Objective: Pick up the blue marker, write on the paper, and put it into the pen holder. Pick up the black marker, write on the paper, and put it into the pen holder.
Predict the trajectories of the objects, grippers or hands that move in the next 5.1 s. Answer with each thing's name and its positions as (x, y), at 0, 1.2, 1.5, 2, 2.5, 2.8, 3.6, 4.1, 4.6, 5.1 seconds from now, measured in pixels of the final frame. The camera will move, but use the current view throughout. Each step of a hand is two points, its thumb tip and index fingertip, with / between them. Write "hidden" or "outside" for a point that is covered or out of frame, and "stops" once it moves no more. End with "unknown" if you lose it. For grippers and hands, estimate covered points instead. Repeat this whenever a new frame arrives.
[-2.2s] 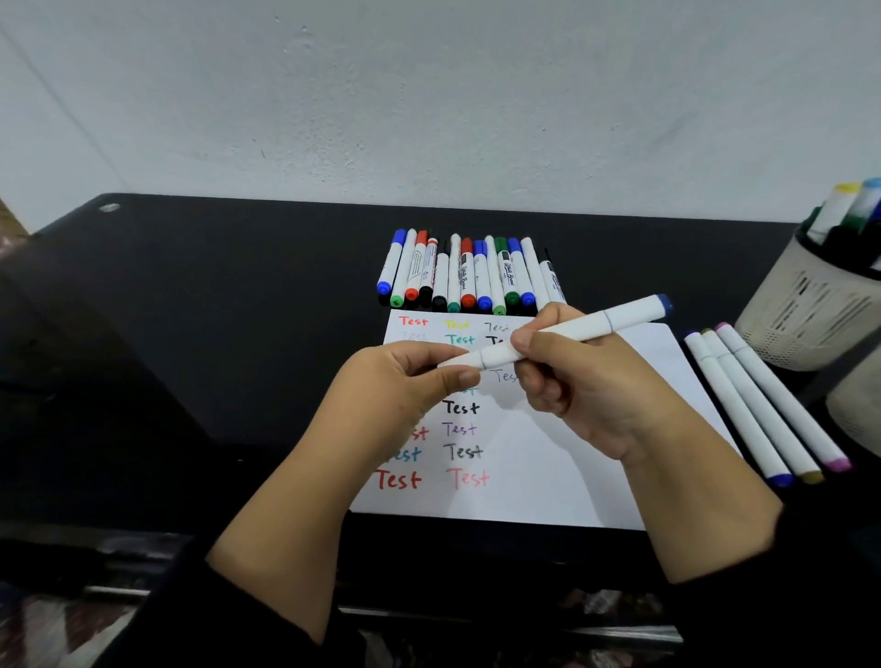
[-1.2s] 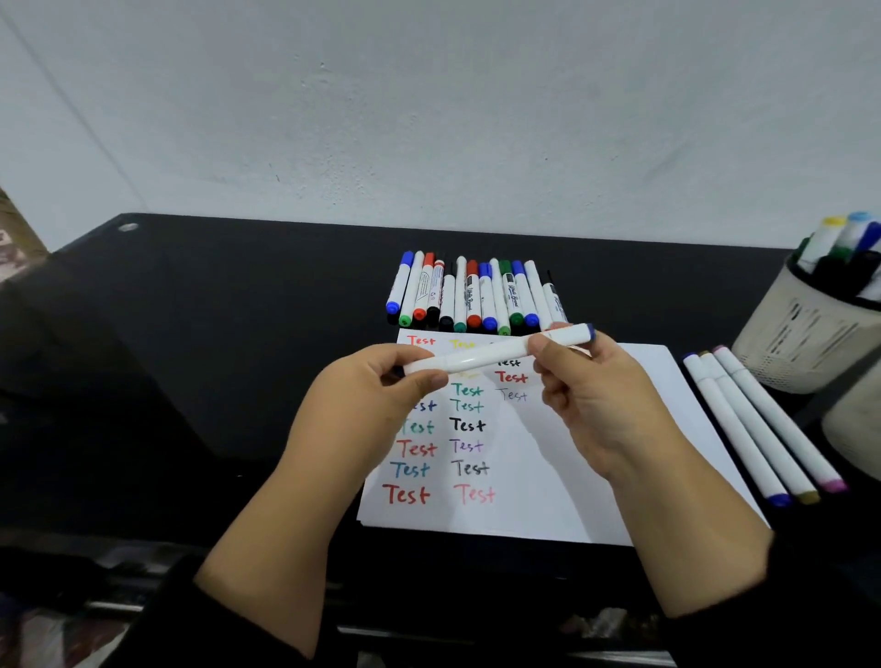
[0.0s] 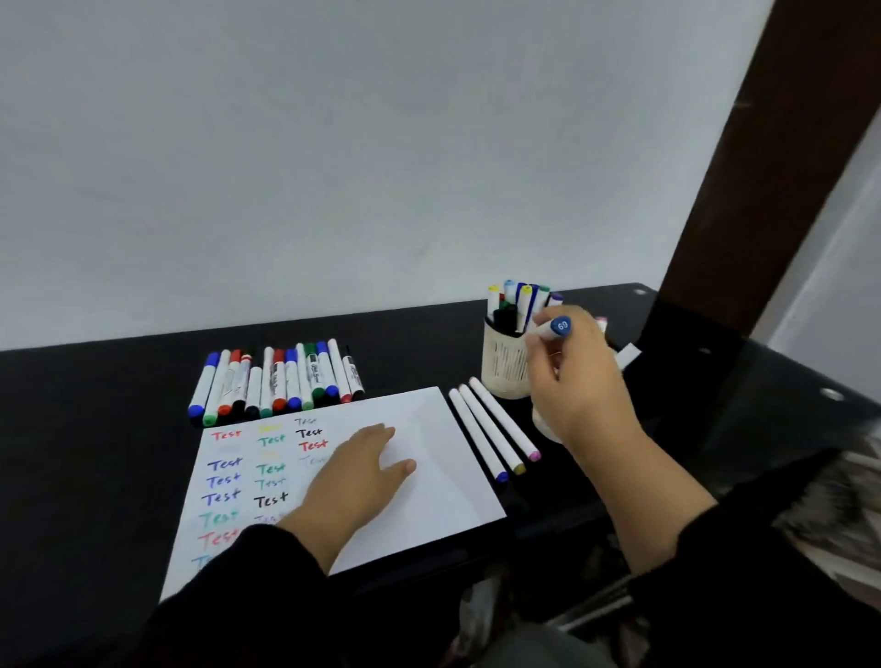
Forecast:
white marker with dark blue end: (548, 331) (572, 347) (572, 349) (572, 351) (572, 351) (572, 351) (572, 351) hidden hidden hidden
black whiteboard marker: (351, 372) (351, 372) (351, 372) (351, 372) (353, 366) (354, 365) (345, 448) (343, 449) (333, 446) (328, 445)
black marker cap: hidden hidden hidden hidden hidden hidden (297, 475) (295, 493) (294, 490) (291, 486)
left hand: (412, 450)/(391, 417) (415, 453)/(392, 419) (417, 451)/(395, 419) (334, 451)/(311, 415) (328, 452)/(307, 413) (325, 454)/(306, 415) (300, 467)/(312, 449) (297, 488)/(304, 492) (288, 477)/(301, 509) (283, 471)/(293, 506)
right hand: (534, 327)/(528, 319) (554, 334)/(562, 325) (521, 328)/(523, 325) (388, 371)/(391, 373) (352, 381)/(352, 372) (352, 377)/(355, 364) (373, 407)/(360, 426) (309, 437)/(311, 456) (305, 434)/(309, 456) (305, 433)/(304, 448)

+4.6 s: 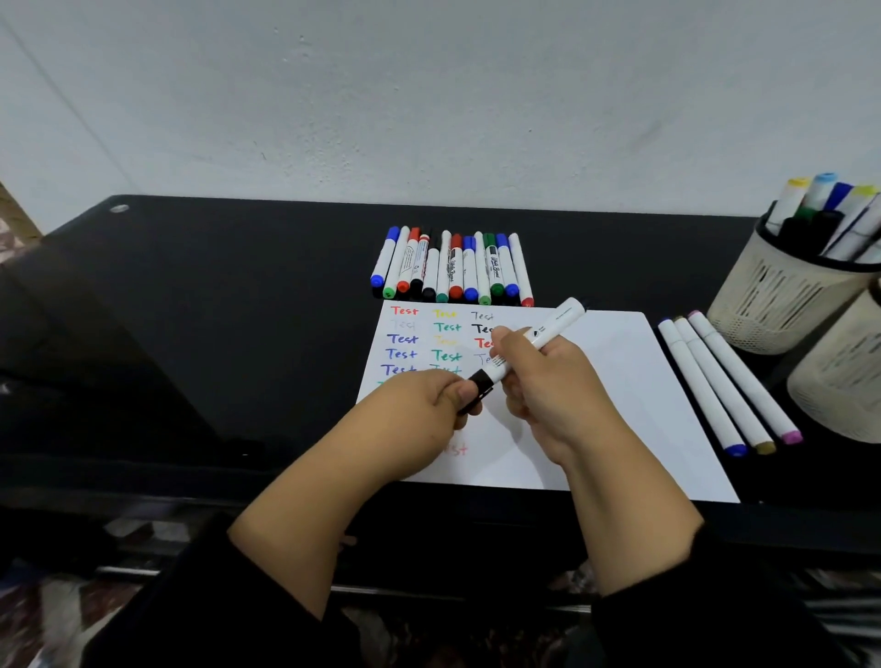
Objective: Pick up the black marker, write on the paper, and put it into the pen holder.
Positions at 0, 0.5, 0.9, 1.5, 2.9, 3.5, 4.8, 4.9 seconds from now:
black whiteboard marker: (520, 351) (514, 348) (507, 350) (556, 335) (535, 340) (558, 335) stops
black marker cap: (475, 388) (472, 382) (466, 383) (442, 371) (426, 354) (429, 355) (434, 360) (436, 361)
left hand: (470, 371)/(480, 410) (464, 363)/(471, 405) (456, 371)/(451, 404) (437, 364)/(436, 379) (432, 347)/(433, 334) (435, 347)/(437, 335) (439, 353)/(442, 341) (441, 354)/(444, 340)
right hand: (493, 329)/(497, 356) (492, 328)/(493, 344) (486, 336)/(488, 350) (538, 327)/(535, 338) (496, 330)/(504, 360) (524, 323)/(532, 355) (538, 326)/(553, 353) (534, 329)/(552, 355)

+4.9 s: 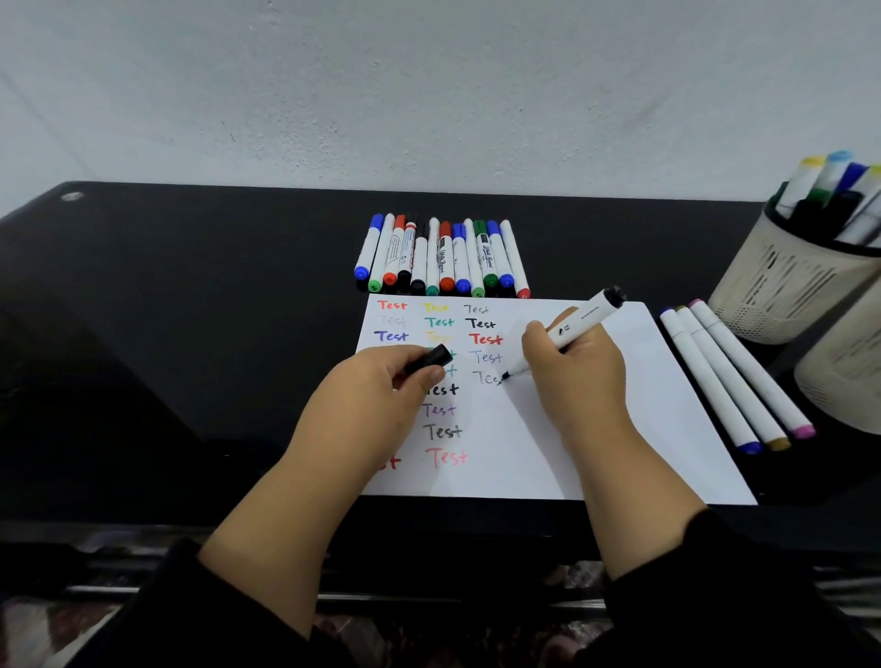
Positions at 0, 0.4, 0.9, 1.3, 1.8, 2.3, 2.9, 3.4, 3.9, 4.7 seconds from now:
black whiteboard marker: (564, 332) (581, 317) (534, 336) (532, 346) (525, 343) (522, 341) (496, 355) (673, 305) outside outside
black marker cap: (429, 361) (436, 367) (457, 370) (463, 381) (462, 378) (456, 375) (440, 372) (655, 304) outside outside
left hand: (435, 353)/(438, 337) (441, 362)/(451, 346) (464, 374)/(474, 352) (474, 382)/(482, 381) (466, 376)/(473, 385) (458, 366)/(471, 387) (454, 367)/(456, 361) (574, 362)/(547, 309) (648, 389)/(604, 327) (646, 389)/(602, 328)
right hand: (534, 323)/(555, 351) (543, 301)/(553, 326) (493, 317)/(495, 343) (484, 331)/(537, 350) (478, 332)/(528, 350) (466, 328)/(497, 351) (511, 346)/(511, 310) (669, 316)/(652, 288) outside outside

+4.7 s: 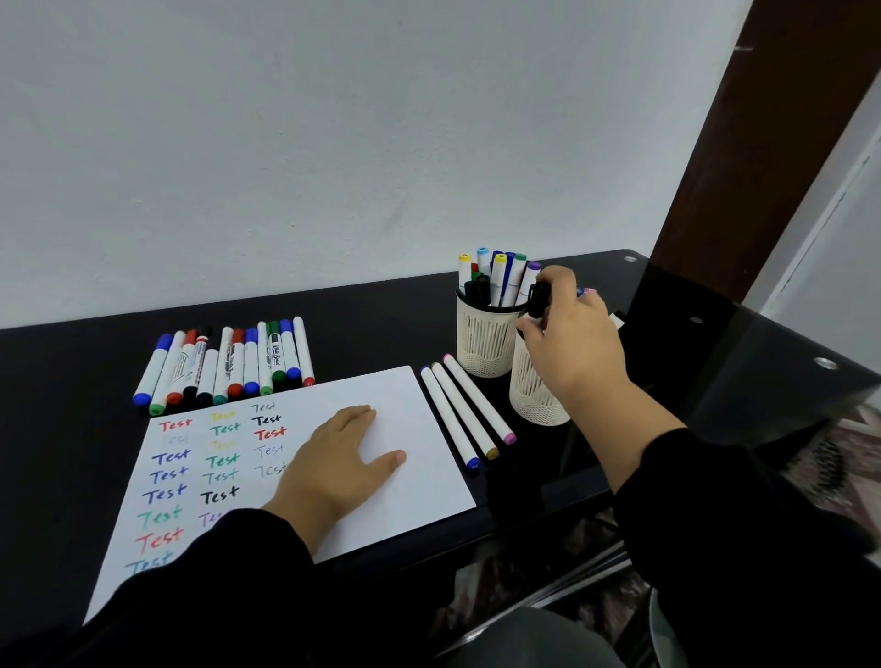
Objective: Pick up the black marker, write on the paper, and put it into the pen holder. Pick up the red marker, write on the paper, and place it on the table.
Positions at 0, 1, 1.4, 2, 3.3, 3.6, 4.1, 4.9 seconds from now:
black whiteboard marker: (537, 306) (544, 329) (547, 338) (547, 338) (547, 338) hidden hidden hidden
white marker with red end: (304, 350) (304, 350) (304, 350) (302, 346) (291, 438) (291, 434) (295, 416) (365, 384)
black marker cap: (538, 298) (543, 327) (545, 338) (545, 338) (545, 338) hidden hidden hidden
white marker cap: hidden hidden hidden hidden (208, 483) (209, 475) (220, 470) (163, 500)
left hand: (401, 440)/(371, 397) (405, 441)/(374, 402) (333, 443)/(307, 397) (281, 452)/(258, 404) (194, 475)/(211, 463) (198, 470)/(211, 451) (219, 465)/(232, 458) (172, 483)/(187, 502)
right hand: (523, 313)/(540, 273) (497, 315)/(505, 309) (383, 352)/(400, 363) (291, 378)/(297, 361) (325, 401)/(295, 421) (289, 416)/(264, 438) (244, 414)/(246, 430) (318, 381)/(305, 409)

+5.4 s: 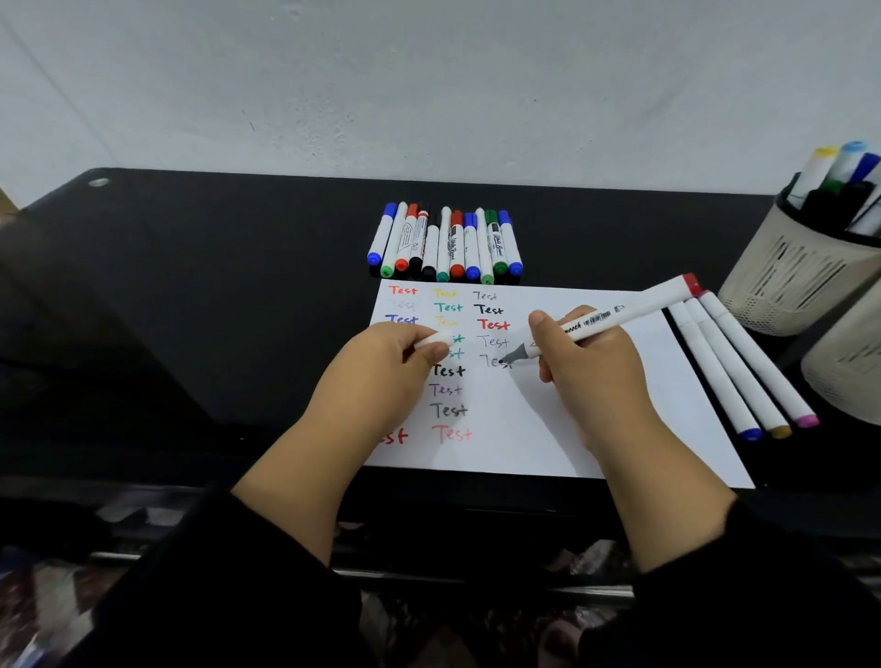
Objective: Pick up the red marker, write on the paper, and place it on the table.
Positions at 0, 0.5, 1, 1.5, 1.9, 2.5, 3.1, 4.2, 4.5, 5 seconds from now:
white marker with red end: (602, 318) (572, 329) (571, 329) (581, 330) (589, 326) (609, 325) (573, 318) (535, 317) (507, 326) (654, 313)
white marker cap: (435, 337) (431, 343) (437, 342) (438, 344) (439, 344) (443, 347) (469, 347) (448, 331) (427, 323) hidden
left hand: (446, 331)/(445, 349) (441, 334)/(442, 349) (446, 334)/(441, 354) (449, 337)/(448, 347) (450, 337)/(449, 349) (456, 340)/(462, 340) (484, 345)/(497, 334) (452, 328)/(471, 313) (432, 321)/(444, 293) (547, 362)/(528, 298)
right hand: (536, 309)/(545, 347) (505, 326)/(522, 359) (508, 333)/(526, 363) (518, 331)/(536, 361) (531, 329)/(547, 361) (545, 320)/(551, 352) (507, 304)/(518, 326) (506, 310)/(512, 317) (550, 332)/(556, 332) (683, 345)/(683, 352)

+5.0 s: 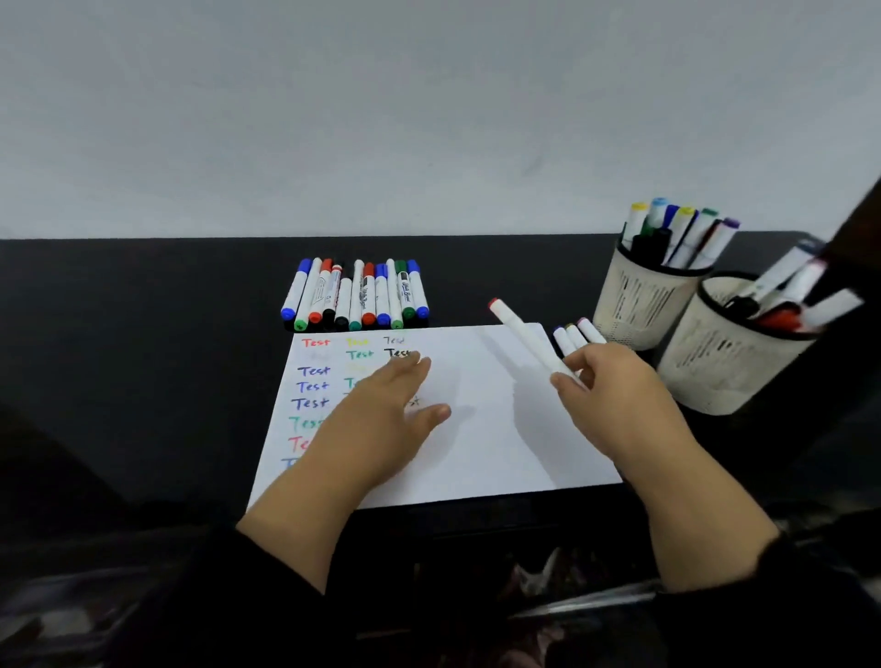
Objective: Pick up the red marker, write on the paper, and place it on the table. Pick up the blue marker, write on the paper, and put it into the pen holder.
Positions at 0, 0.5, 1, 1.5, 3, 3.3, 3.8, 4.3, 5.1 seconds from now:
white marker with red end: (534, 343) (577, 365) (578, 362) (575, 359) hidden (578, 378) stops
blue whiteboard marker: (417, 289) (417, 289) (417, 289) (417, 289) (436, 312) (429, 366) (424, 372) (420, 371) (497, 331)
blue marker cap: hidden hidden hidden hidden (387, 309) (374, 380) (364, 407) (364, 409) (329, 420)
left hand: (447, 396)/(429, 340) (470, 414)/(445, 361) (472, 416)/(446, 362) (464, 415)/(437, 361) (383, 362)/(350, 311) (374, 377)/(365, 340) (374, 408)/(377, 414) (366, 400)/(369, 431) (338, 411)/(331, 446)
right hand: (557, 368)/(560, 374) (588, 387)/(581, 371) (602, 379)/(589, 336) (565, 367)/(565, 355) (472, 308)/(462, 297) (483, 341)/(464, 337) (388, 342)/(395, 376) (376, 361)/(394, 384) (455, 324)/(465, 338)

